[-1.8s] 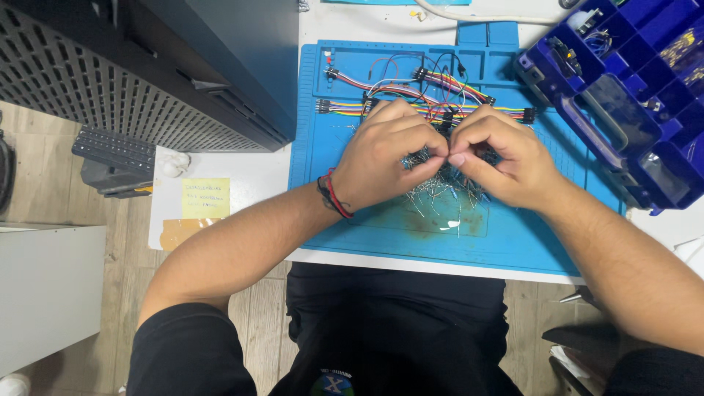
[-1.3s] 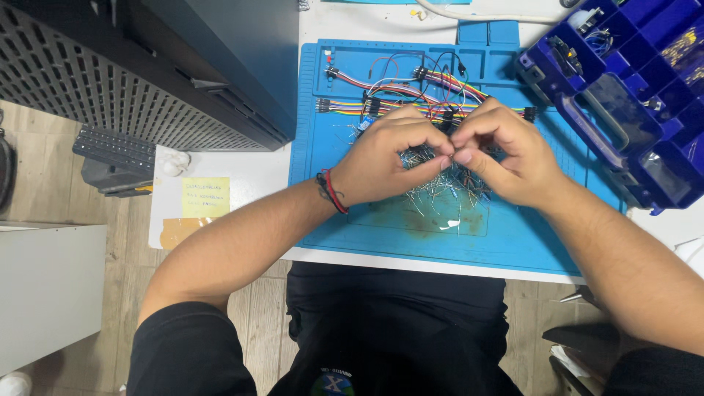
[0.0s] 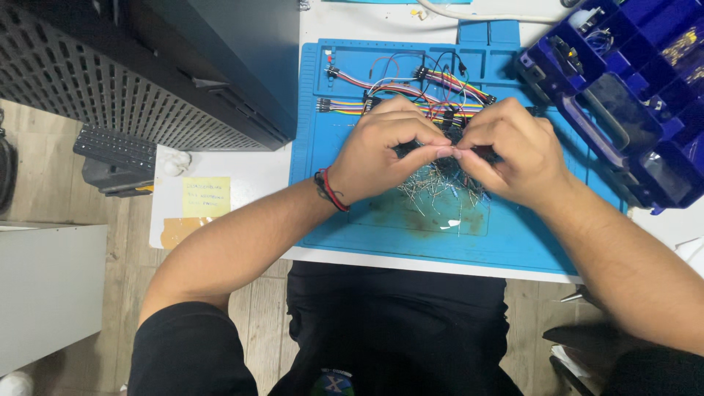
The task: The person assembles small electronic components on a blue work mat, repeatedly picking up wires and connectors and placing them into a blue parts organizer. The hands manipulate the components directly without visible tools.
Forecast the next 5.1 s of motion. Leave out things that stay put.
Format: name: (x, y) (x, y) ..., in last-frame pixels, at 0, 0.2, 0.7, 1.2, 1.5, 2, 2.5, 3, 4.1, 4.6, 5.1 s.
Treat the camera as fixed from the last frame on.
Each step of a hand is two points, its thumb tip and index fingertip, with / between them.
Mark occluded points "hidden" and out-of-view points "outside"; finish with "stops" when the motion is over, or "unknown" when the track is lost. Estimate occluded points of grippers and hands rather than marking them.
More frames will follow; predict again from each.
small wire-lead component: (454, 148) (453, 151) (452, 155) (451, 150) (451, 151) (454, 147) (453, 148) (477, 132) hidden hidden hidden
left hand: (447, 147)/(446, 148) (449, 151)/(447, 151) (447, 155)/(443, 155) (447, 151)/(450, 149) (446, 152)/(447, 151) (442, 145)/(446, 144) (444, 146)/(445, 144) (437, 136)/(437, 140) (434, 132)/(433, 138) (424, 150)/(432, 121) (414, 130)/(422, 118)
right hand: (455, 147)/(459, 144) (452, 152)/(458, 150) (453, 156)/(459, 155) (455, 151)/(459, 152) (455, 148)/(462, 146) (458, 145)/(465, 144) (457, 145)/(460, 144) (492, 125)/(492, 125) unknown

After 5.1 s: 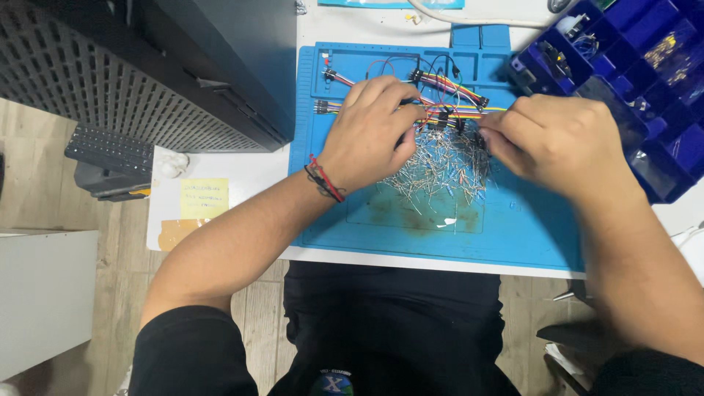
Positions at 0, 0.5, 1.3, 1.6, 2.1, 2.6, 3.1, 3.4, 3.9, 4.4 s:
left hand: (410, 129)/(418, 118) (394, 113)/(407, 95) (422, 126)/(421, 124) (424, 126)/(424, 128) (433, 138)/(433, 118) (429, 131)/(432, 124) (429, 124)/(431, 118) (430, 119)/(437, 111) (427, 119)/(433, 115) (429, 122)/(433, 116)
right hand: (484, 124)/(497, 124) (402, 172)/(410, 140) (429, 129)/(439, 127) (430, 126)/(431, 118) (438, 118)/(440, 112) (435, 119)/(443, 120) (439, 117)/(446, 119) (439, 116)/(445, 119) (437, 122)/(442, 122) (438, 121)/(438, 121)

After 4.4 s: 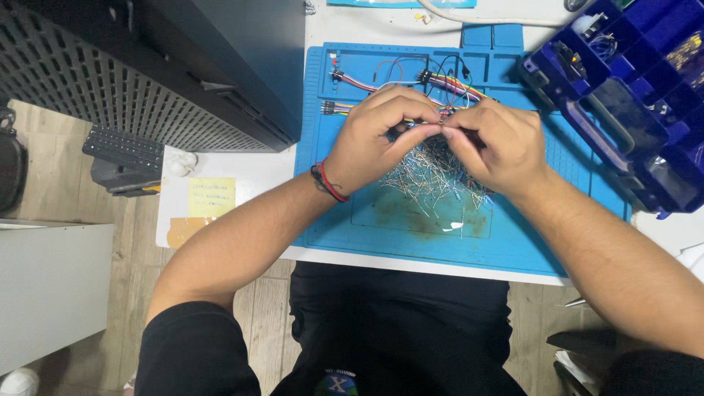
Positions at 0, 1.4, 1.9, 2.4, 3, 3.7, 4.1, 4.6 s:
left hand: (436, 127)/(440, 121) (437, 128)/(439, 126) (420, 109)/(429, 93) (432, 121)/(434, 117) (438, 128)/(440, 121) (439, 134)/(439, 131) stops
right hand: (446, 126)/(447, 125) (452, 127)/(450, 126) (463, 116)/(465, 117) (443, 126)/(449, 120) (445, 118)/(443, 119) (442, 129)/(441, 128) stops

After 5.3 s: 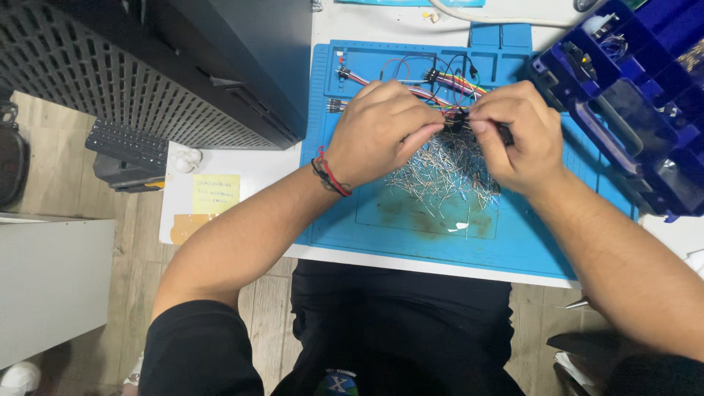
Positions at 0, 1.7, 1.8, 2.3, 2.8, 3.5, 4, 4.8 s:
small red component with wire leads: hidden hidden hidden hidden hidden hidden (452, 125) (467, 148)
left hand: (437, 126)/(440, 122) (445, 129)/(433, 124) (444, 130)/(434, 127) (419, 139)/(442, 133) (419, 121)/(424, 119) (422, 111)/(427, 100) (442, 127)/(443, 123) (459, 166)/(472, 153)

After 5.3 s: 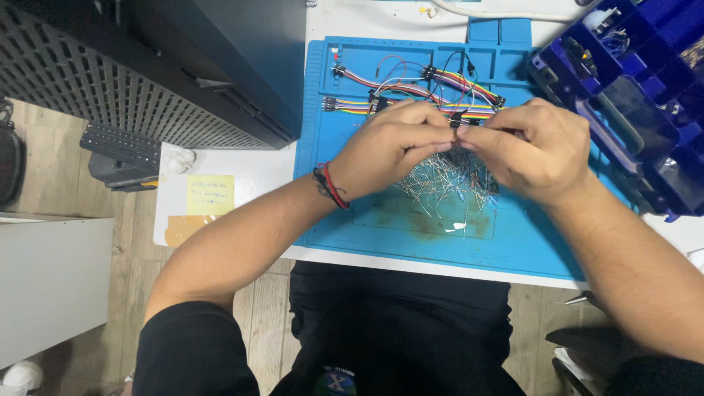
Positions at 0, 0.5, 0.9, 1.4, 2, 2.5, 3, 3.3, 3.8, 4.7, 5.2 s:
left hand: (447, 145)/(455, 143) (448, 140)/(462, 137) (444, 138)/(448, 124) (442, 140)/(443, 137) (440, 133)/(439, 134) (442, 135)/(448, 133) (449, 143)/(456, 141) (453, 141)/(465, 137) (446, 135)/(451, 122) (447, 136)/(453, 123) (391, 93)/(395, 75)
right hand: (467, 127)/(463, 129) (470, 129)/(471, 124) (463, 136)/(465, 128) (463, 130)/(455, 131) (450, 147)/(454, 121) (452, 136)/(454, 138) (449, 152)/(457, 154) (451, 148)/(461, 149) (463, 127)/(461, 126) (645, 34)/(645, 10) (620, 39)/(628, 29)

